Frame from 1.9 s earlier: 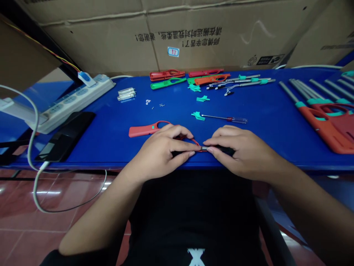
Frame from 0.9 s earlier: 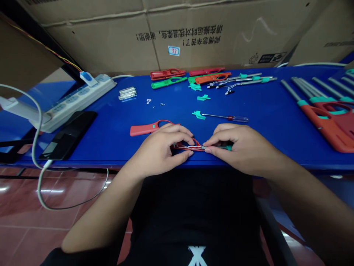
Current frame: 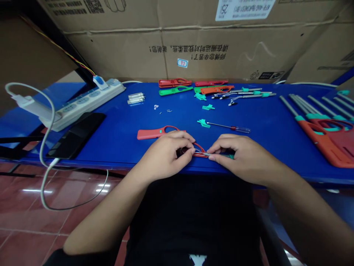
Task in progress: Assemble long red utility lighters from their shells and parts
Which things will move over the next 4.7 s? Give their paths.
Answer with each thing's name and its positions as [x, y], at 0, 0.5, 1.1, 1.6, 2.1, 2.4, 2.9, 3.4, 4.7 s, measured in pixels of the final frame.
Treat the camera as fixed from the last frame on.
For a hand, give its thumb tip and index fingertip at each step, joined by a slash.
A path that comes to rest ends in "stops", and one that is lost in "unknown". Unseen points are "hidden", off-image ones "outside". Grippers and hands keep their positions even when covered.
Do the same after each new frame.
open red lighter shell with metal nozzle: [199, 152] [197, 152] [196, 152] [195, 154] [194, 154] [192, 154] [187, 153] [186, 151] [189, 149]
left hand: [194, 152]/[196, 154] [190, 157]/[194, 159] [189, 157]/[192, 161] [187, 160]/[193, 163] [188, 161]/[193, 163] [186, 161]/[189, 159] [172, 161]/[174, 154] [169, 161]/[180, 152] [179, 164]/[183, 154]
right hand: [210, 155]/[208, 156] [207, 157]/[202, 159] [208, 157]/[204, 160] [205, 161]/[198, 162] [203, 162]/[197, 163] [203, 162]/[198, 163] [201, 159]/[197, 162] [200, 157]/[196, 160] [218, 153]/[209, 152]

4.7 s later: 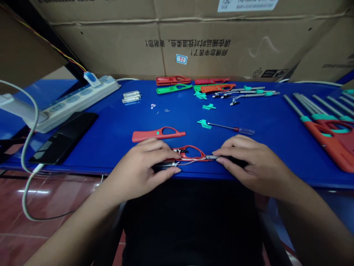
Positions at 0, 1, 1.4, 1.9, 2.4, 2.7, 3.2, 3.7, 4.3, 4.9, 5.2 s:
open red lighter shell with metal nozzle: [189, 154] [199, 154] [200, 154] [199, 154] [198, 155] [199, 156] [197, 156] [195, 157] [192, 158] stops
left hand: [178, 170]/[183, 159] [196, 160]/[202, 157] [198, 160]/[203, 158] [193, 161]/[197, 160] [187, 158]/[193, 159] [187, 161]/[197, 163] [186, 161]/[196, 164] [186, 162]/[194, 166] [182, 168]/[188, 169] [178, 169]/[190, 171] [178, 169]/[191, 172]
right hand: [221, 158]/[211, 157] [220, 157]/[213, 154] [218, 159]/[206, 154] [214, 156]/[207, 160] [215, 157]/[206, 157] [216, 156]/[206, 157] [213, 163]/[202, 161] [207, 164]/[201, 165] [206, 163]/[201, 166] [207, 162]/[200, 167] [211, 162]/[198, 167]

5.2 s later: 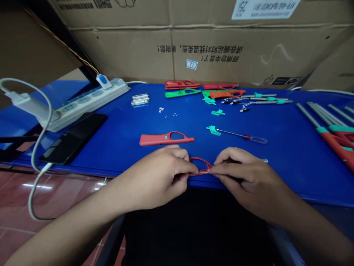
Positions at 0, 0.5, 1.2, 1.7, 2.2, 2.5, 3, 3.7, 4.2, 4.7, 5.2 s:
open red lighter shell with metal nozzle: [201, 167] [200, 166] [201, 167] [201, 167] [201, 168] [200, 167] [190, 168] stops
small clear gas cylinder: hidden hidden hidden hidden hidden hidden [170, 178] [172, 175] [172, 174] [170, 173] [169, 170]
left hand: [187, 176]/[201, 180] [187, 177]/[199, 183] [186, 176]/[197, 182] [184, 176]/[197, 182] [183, 177]/[196, 181] [186, 185]/[198, 171] [171, 182]/[177, 174] [166, 177]/[179, 172] [168, 177]/[179, 173] [168, 176]/[179, 168] [171, 173]/[183, 167]
right hand: [221, 171]/[207, 176] [220, 170]/[206, 173] [211, 175]/[208, 176] [213, 175]/[202, 176] [213, 175]/[203, 176] [215, 176]/[203, 177] [212, 175]/[203, 178] stops

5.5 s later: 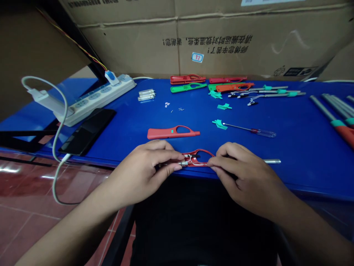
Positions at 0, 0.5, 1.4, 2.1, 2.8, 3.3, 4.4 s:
open red lighter shell with metal nozzle: [195, 159] [195, 159] [194, 158] [193, 158] [194, 158] [180, 161] [180, 159]
left hand: [180, 166]/[188, 160] [180, 164]/[187, 162] [180, 161]/[184, 159] [173, 161]/[182, 157] [176, 162]/[183, 159] [171, 167]/[177, 144] [178, 174]/[180, 159]
right hand: [217, 165]/[207, 167] [217, 166]/[207, 167] [217, 168]/[199, 162] [216, 168]/[190, 161] [208, 168]/[194, 162] [180, 167]/[168, 165] [186, 167]/[168, 169]

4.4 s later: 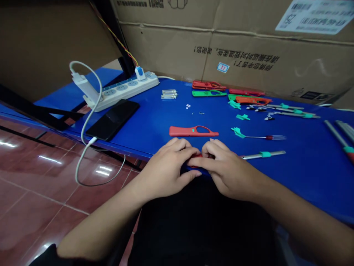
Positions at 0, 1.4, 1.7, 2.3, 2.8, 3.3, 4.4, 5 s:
open red lighter shell with metal nozzle: [200, 158] [209, 162] [217, 164] [228, 164] [225, 163] [228, 162] stops
small clear gas cylinder: hidden hidden [202, 165] [212, 164] [207, 164] [207, 161] hidden hidden
teal plastic trigger: [238, 132] [238, 132] [238, 132] [238, 132] [238, 132] [236, 131] [246, 160] [245, 162]
left hand: [198, 172]/[200, 159] [195, 171]/[202, 160] [196, 171]/[202, 158] [220, 168]/[223, 163] [215, 169]/[221, 159] [213, 167]/[221, 155] [217, 166]/[224, 166] [217, 166]/[224, 165]
right hand: [206, 167]/[188, 166] [206, 174]/[192, 167] [229, 167]/[219, 146] [251, 176]/[242, 169] [235, 171]/[227, 172] [240, 133]/[242, 134] [262, 166]/[250, 169] [259, 169]/[246, 170]

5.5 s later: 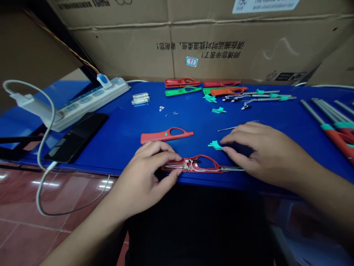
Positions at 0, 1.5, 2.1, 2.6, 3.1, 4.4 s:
open red lighter shell with metal nozzle: [199, 164] [189, 164] [189, 162] [188, 161] [191, 160] [178, 163]
small clear gas cylinder: [175, 167] [176, 167] [175, 166] [176, 166] [176, 168] [175, 175]
left hand: [177, 171]/[182, 162] [180, 171]/[185, 163] [181, 168]/[184, 164] [181, 169]/[184, 164] [182, 172]/[184, 164] [179, 179]/[181, 172]
right hand: [226, 148]/[221, 145] [196, 170]/[193, 175] [192, 167]/[190, 168] [191, 170]/[190, 168] [192, 172]/[189, 171] [191, 165]/[196, 170]

